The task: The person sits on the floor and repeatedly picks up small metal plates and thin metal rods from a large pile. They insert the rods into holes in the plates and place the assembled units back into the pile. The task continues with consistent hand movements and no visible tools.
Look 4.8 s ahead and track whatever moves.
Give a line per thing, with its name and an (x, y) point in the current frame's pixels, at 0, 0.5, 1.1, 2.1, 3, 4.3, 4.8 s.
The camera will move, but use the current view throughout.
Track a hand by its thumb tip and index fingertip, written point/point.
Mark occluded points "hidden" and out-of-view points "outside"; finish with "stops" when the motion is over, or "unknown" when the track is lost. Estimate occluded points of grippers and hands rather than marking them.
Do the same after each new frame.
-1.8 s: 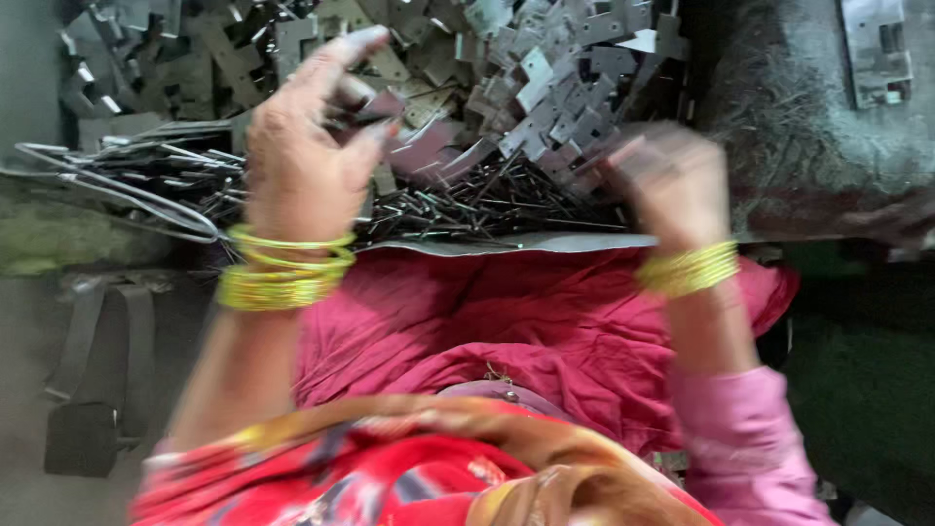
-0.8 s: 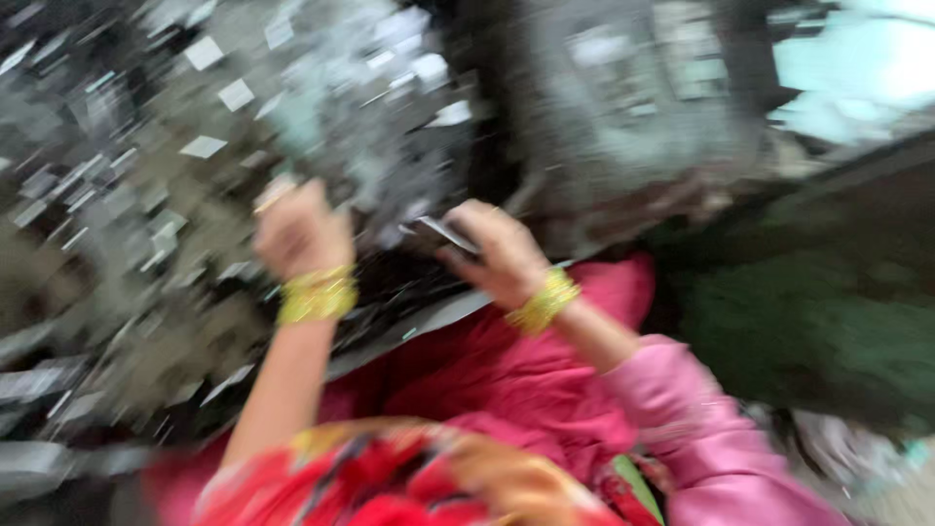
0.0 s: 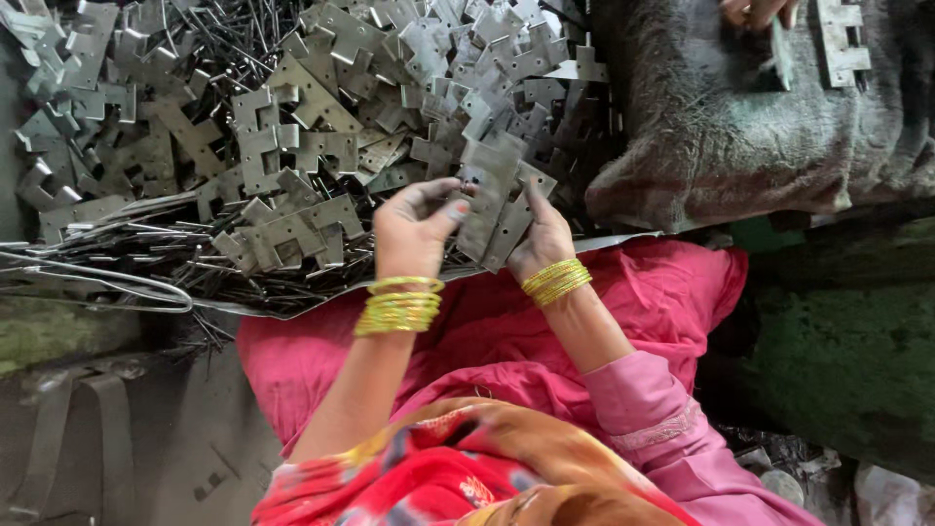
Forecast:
notched steel hinge leaf: (516, 219) (535, 203) hidden (770, 62) stops
notched steel hinge leaf: (486, 190) (519, 220) hidden (778, 57) stops
notched steel hinge leaf: hidden hidden (337, 227) (532, 165) (504, 193) hidden hidden
notched steel hinge leaf: hidden hidden hidden hidden hidden (410, 170) (596, 103)
left hand: (465, 204)/(459, 184) (510, 240)/(506, 222) (334, 231)/(317, 218) (445, 148)/(421, 137) (462, 207)/(451, 192) (387, 186)/(380, 172) (421, 195)/(420, 196)
right hand: (534, 181)/(507, 175) (541, 192)/(563, 158) (762, 38)/(838, 21) (517, 187)/(533, 178) (516, 161)/(490, 163) unknown

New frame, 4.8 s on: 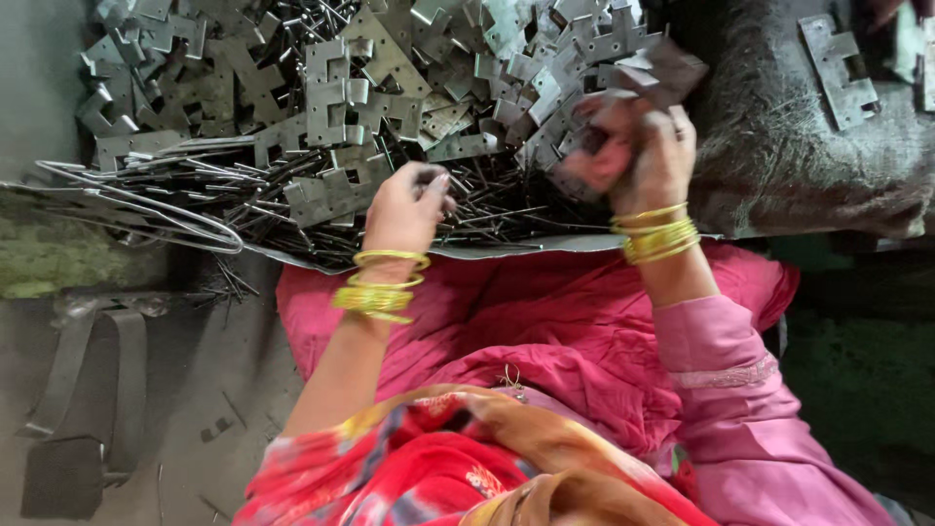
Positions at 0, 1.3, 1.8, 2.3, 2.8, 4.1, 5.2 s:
notched steel hinge leaf: (643, 99) (542, 174) (538, 187) (651, 107) (814, 50) (914, 65) hidden
notched steel hinge leaf: hidden hidden hidden hidden (437, 115) (608, 181) (740, 54)
left hand: (452, 179)/(451, 180) (535, 244)/(549, 217) (513, 212)/(513, 208) (377, 193)/(335, 175) (369, 146)/(355, 117) (482, 136)/(475, 130) (283, 212)/(275, 214)
right hand: (634, 116)/(619, 104) (569, 156)/(514, 157) (540, 162)/(531, 144) (675, 134)/(672, 137) (820, 20)/(820, 15) (603, 151)/(584, 147) (742, 85)/(808, 71)

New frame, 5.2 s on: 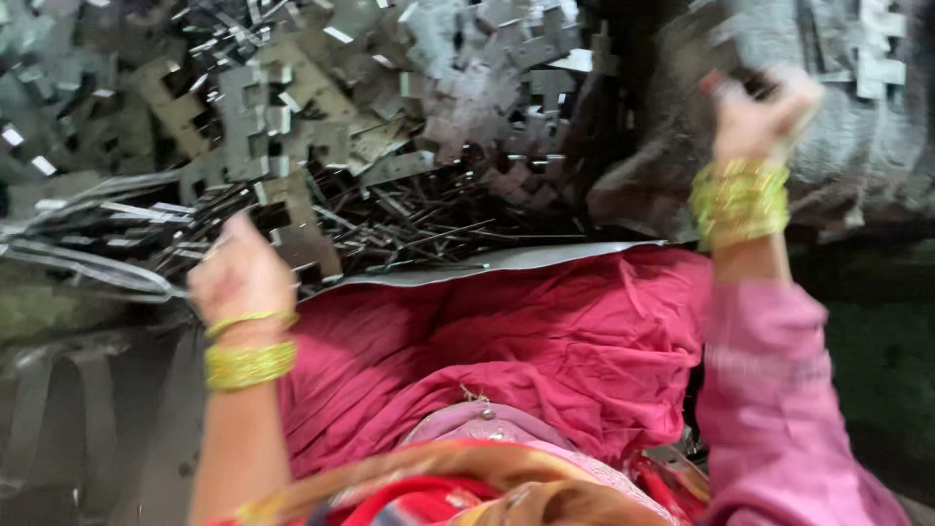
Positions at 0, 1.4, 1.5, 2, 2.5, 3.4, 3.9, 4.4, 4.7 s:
notched steel hinge leaf: (704, 51) (796, 40) stops
notched steel hinge leaf: hidden (536, 141) (619, 107) (570, 121) (531, 165) (616, 122) (547, 174) (456, 243) (759, 33)
notched steel hinge leaf: hidden hidden hidden (345, 166) (335, 138) (424, 168) (492, 152) (439, 249) (754, 39)
notched steel hinge leaf: (301, 222) (301, 222) (301, 222) (301, 222) (301, 222) (301, 222) (301, 222) (321, 193) (328, 182)
left hand: (259, 231)/(250, 233) (450, 118)/(435, 116) (470, 113)/(445, 107) (314, 184)/(314, 164) (324, 155)/(314, 145) (407, 164)/(395, 150) (514, 169)/(493, 139) (423, 250)/(425, 241) (320, 212)/(279, 199)
right hand: (712, 76)/(776, 59) (563, 161)/(563, 146) (600, 143)/(611, 132) (559, 148)/(560, 134) (556, 181)/(554, 173) (557, 145)/(569, 133) (548, 158)/(516, 153) (476, 251)/(480, 228) (751, 67)/(787, 63)

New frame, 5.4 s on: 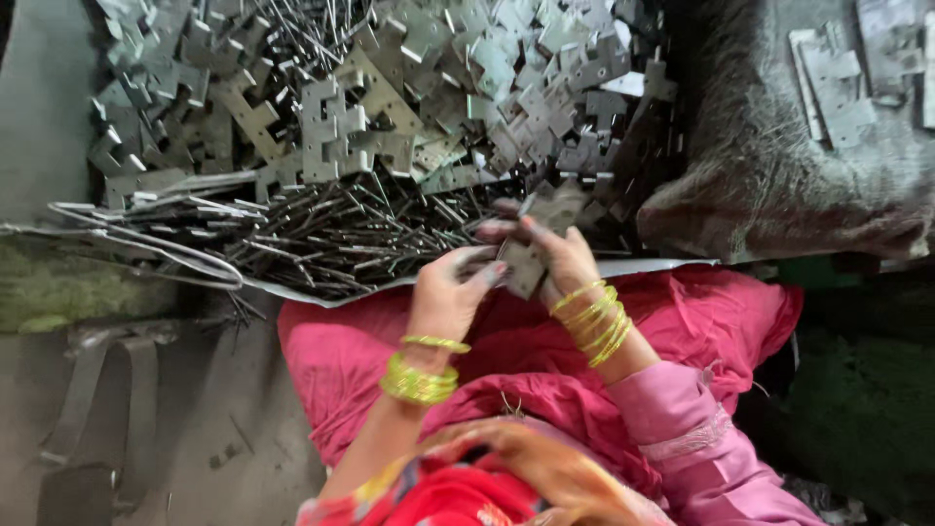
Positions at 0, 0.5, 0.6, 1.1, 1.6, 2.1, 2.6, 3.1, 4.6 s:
notched steel hinge leaf: (535, 241) (534, 206) (517, 209) (538, 191) (480, 205) (650, 220) (588, 240) (511, 216) (805, 99)
left hand: (496, 262)/(493, 248) (363, 192)/(341, 175) (356, 166)/(346, 157) (417, 219)/(416, 189) (408, 199)/(407, 191) (543, 191)/(550, 164) (537, 205)/(532, 216) (493, 246)/(488, 235) (359, 197)/(358, 185)
right hand: (535, 226)/(515, 216) (514, 201)/(511, 199) (516, 209)/(518, 195) (511, 171)/(502, 144) (497, 221)/(507, 212) (679, 183)/(656, 180) (597, 209)/(568, 209) (501, 221)/(482, 207) (506, 177)/(524, 174)

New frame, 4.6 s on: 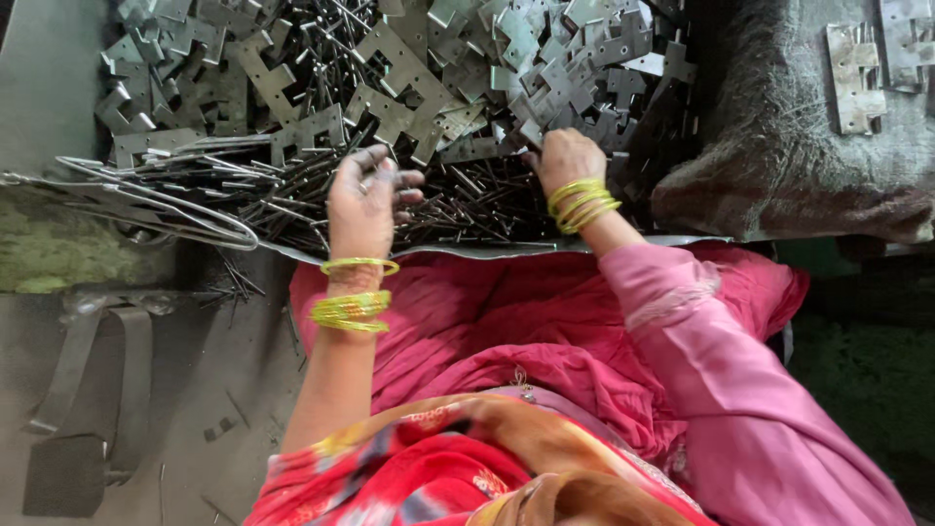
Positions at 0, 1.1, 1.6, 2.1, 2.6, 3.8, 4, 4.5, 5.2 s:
notched steel hinge leaf: (532, 143) (568, 184) (537, 231) (890, 44) (895, 71) stops
notched steel hinge leaf: hidden hidden hidden (431, 94) (589, 129) (573, 201) (581, 201) (582, 174) (814, 140)
notched steel hinge leaf: hidden hidden hidden hidden hidden (466, 155) (512, 154) (561, 192) (805, 148)
left hand: (385, 160)/(384, 150) (529, 207)/(510, 186) (505, 211)/(505, 197) (443, 139)/(421, 114) (479, 193)/(462, 185) (438, 184)/(437, 157) (484, 168)/(473, 158) (538, 212)/(518, 198) (455, 123)/(433, 94)
right hand: (533, 151)/(552, 150) (569, 159)/(523, 165) (547, 242)/(547, 220) (879, 63)/outside (552, 127)/(551, 122) (551, 182)/(547, 178) (568, 170)/(551, 168) (554, 167)/(539, 160) (799, 151)/(826, 144)

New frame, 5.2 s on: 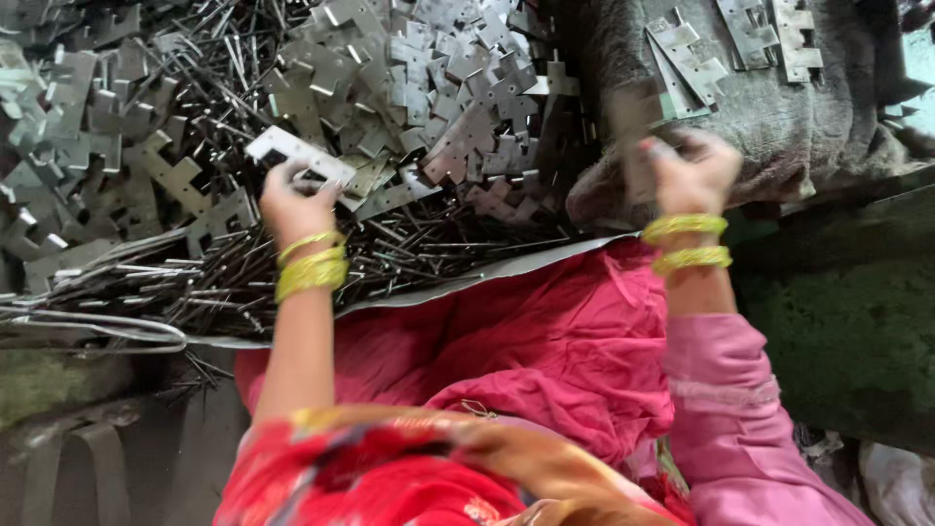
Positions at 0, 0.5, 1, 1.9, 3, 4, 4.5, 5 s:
notched steel hinge leaf: (637, 139) (652, 90) (671, 29) (671, 29) hidden hidden hidden hidden
notched steel hinge leaf: (634, 146) (649, 95) (668, 32) (668, 32) hidden hidden hidden hidden
notched steel hinge leaf: (299, 158) (354, 189) (423, 183) (494, 216) (419, 225) (548, 101) (630, 21) (630, 21)
notched steel hinge leaf: hidden hidden (329, 190) (358, 218) (382, 222) (529, 104) (627, 24) (627, 24)
notched steel hinge leaf: hidden hidden hidden hidden hidden hidden (400, 179) (453, 196)
left hand: (335, 187)/(304, 166) (375, 242)/(341, 222) (317, 262)/(293, 255) (363, 265)/(362, 266) (410, 246)/(377, 234) (157, 218)/(161, 214) (323, 215)/(308, 190) (371, 200)/(357, 187)
right hand: (646, 140)/(666, 129) (628, 27)/(654, 11) (444, 197)/(447, 188) (491, 186)/(478, 185) (419, 219)/(407, 210) (716, 32)/outside (388, 216)/(380, 206) (459, 211)/(458, 200)

